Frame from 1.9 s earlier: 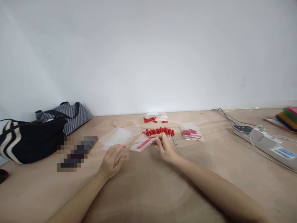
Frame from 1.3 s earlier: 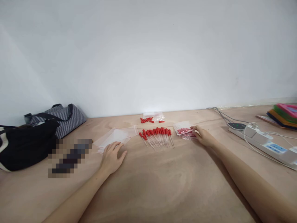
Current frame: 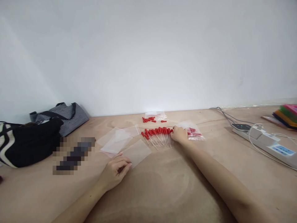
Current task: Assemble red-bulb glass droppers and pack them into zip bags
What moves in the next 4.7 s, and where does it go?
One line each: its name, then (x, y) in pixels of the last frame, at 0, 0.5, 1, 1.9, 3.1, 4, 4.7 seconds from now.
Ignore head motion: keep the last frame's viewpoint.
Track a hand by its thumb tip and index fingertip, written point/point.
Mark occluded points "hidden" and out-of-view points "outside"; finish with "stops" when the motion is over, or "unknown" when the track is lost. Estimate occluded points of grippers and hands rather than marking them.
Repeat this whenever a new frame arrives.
clear zip bag: (135, 154) (127, 164) (127, 165) (141, 158) (145, 158) (147, 158) (150, 157)
red-bulb glass dropper: (173, 136) (175, 135) (181, 138) (178, 146) (171, 145) (157, 160) (150, 163)
left hand: (131, 165)/(133, 166) (120, 183)/(126, 168) (116, 173)/(127, 164) (146, 180)/(152, 155) (157, 172)/(151, 152) (145, 167)/(148, 154) (150, 166)/(150, 153)
right hand: (173, 132)/(173, 131) (171, 130)/(172, 132) (180, 133)/(183, 133) (175, 140)/(173, 140) (174, 139)/(177, 141) (165, 158)/(165, 154) (169, 142)/(168, 143)

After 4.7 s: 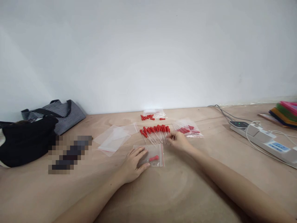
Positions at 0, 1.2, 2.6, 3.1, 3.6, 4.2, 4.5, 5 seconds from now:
red-bulb glass dropper: (170, 138) (170, 143) (147, 159) (147, 159) (147, 159) (147, 159) (147, 159) hidden
red-bulb glass dropper: (145, 137) (145, 137) (145, 137) (137, 136) (166, 146) (164, 148) (153, 153) (148, 158)
left hand: (148, 164)/(148, 151) (144, 167)/(145, 154) (145, 139)/(140, 143) (134, 141)/(134, 143) (145, 164)/(146, 147) (139, 166)/(141, 151) (140, 165)/(142, 151) (142, 143)/(141, 145)
right hand: (167, 140)/(166, 140) (175, 134)/(178, 137) (164, 154)/(162, 156) (166, 145)/(165, 144) (173, 140)/(173, 142) (171, 140)/(172, 142) (160, 146)/(164, 148) (157, 156)/(156, 156)

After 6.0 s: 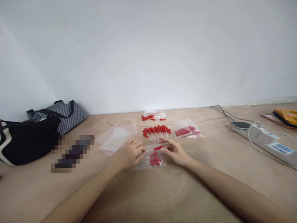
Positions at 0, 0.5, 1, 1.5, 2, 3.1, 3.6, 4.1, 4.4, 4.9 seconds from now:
red-bulb glass dropper: (152, 151) (173, 142) (167, 145) (151, 154) (149, 158) (148, 159) (148, 159) (148, 159) (148, 159) hidden
red-bulb glass dropper: hidden hidden hidden (170, 136) (170, 136) (164, 132) (172, 142) (168, 146) (159, 150) (153, 154)
left hand: (145, 153)/(144, 155) (141, 166)/(145, 154) (140, 163)/(146, 155) (141, 164)/(146, 152) (140, 166)/(145, 156) (138, 170)/(145, 159) (138, 170)/(145, 159) (138, 170)/(144, 160) (139, 169)/(145, 160) (141, 168)/(147, 158)
right hand: (161, 151)/(159, 140) (180, 133)/(181, 136) (173, 138)/(175, 139) (157, 148)/(159, 148) (159, 152)/(161, 155) (165, 137)/(164, 130) (168, 142)/(172, 142) (167, 144)/(173, 142) (165, 146)/(167, 143) (161, 151)/(160, 150)

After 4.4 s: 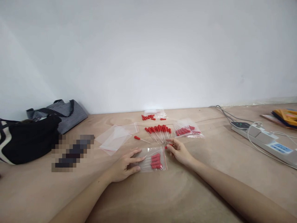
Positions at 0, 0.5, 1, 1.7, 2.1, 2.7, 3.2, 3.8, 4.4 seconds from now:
clear zip bag: (150, 160) (151, 158) (151, 158) (149, 156) (145, 153) (143, 147) stops
red-bulb glass dropper: (159, 150) (153, 153) (151, 152) (148, 150) hidden hidden hidden hidden hidden
left hand: (140, 168)/(145, 160) (141, 167)/(147, 157) (141, 167)/(148, 160) (136, 157)/(143, 151) (140, 161)/(143, 152) (143, 163)/(139, 161) (138, 158)/(136, 164) (136, 157)/(135, 160) (135, 156)/(135, 159)
right hand: (166, 146)/(167, 143) (162, 150)/(160, 150) (158, 150)/(159, 150) (165, 151)/(159, 148) (158, 156)/(157, 158) (151, 154)/(148, 152) (147, 155)/(148, 151) (151, 156)/(148, 148) (152, 158)/(150, 153)

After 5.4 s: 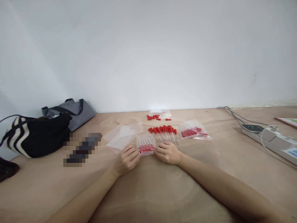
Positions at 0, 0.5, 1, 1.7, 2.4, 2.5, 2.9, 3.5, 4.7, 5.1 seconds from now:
clear zip bag: (146, 145) (146, 144) (143, 145) (143, 145) (149, 149) (150, 149) (150, 153) (182, 127) (192, 126) (192, 126)
clear zip bag: hidden hidden hidden hidden (121, 137) (121, 137) (121, 137) (121, 137) (132, 139) (146, 151)
left hand: (140, 155)/(142, 157) (143, 154)/(146, 154) (146, 153)/(148, 154) (135, 153)/(137, 154) (135, 159)/(130, 159) (136, 155)/(137, 148) (148, 161)/(148, 145) (143, 154)/(143, 142) (144, 153)/(143, 144) (142, 160)/(142, 150)
right hand: (155, 154)/(156, 153) (151, 153)/(152, 153) (151, 153)/(153, 154) (155, 152)/(154, 154) (163, 151)/(161, 154) (166, 152)/(163, 152) (154, 148)/(160, 150) (181, 127)/(187, 122) (177, 137)/(177, 134) (179, 136)/(177, 132)

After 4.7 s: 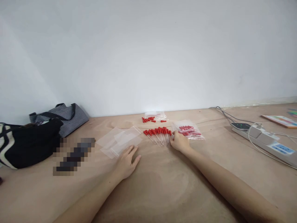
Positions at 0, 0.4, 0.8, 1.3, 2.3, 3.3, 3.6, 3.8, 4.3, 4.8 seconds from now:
clear zip bag: (126, 143) (140, 155) (143, 158) (148, 159) (149, 164) (143, 162) (144, 158) (144, 159) (144, 159) (147, 160)
red-bulb glass dropper: (172, 138) (174, 137) (180, 136) (175, 138) (166, 142) (153, 166) (155, 164) (160, 160) (170, 157) (159, 161)
left hand: (139, 156)/(138, 148) (138, 164)/(137, 153) (131, 159)/(141, 157) (146, 168)/(151, 156) (156, 183)/(158, 156) (156, 176)/(155, 153) (154, 172)/(154, 153) (153, 167)/(154, 152) (154, 167)/(154, 152) (155, 171)/(154, 152)
right hand: (172, 139)/(173, 135) (174, 138)/(172, 134) (178, 133)/(173, 132) (177, 139)/(173, 138) (165, 144)/(165, 146) (163, 168)/(162, 171) (163, 167)/(163, 170) (167, 161)/(168, 163) (170, 158)/(171, 160) (169, 165)/(164, 155)

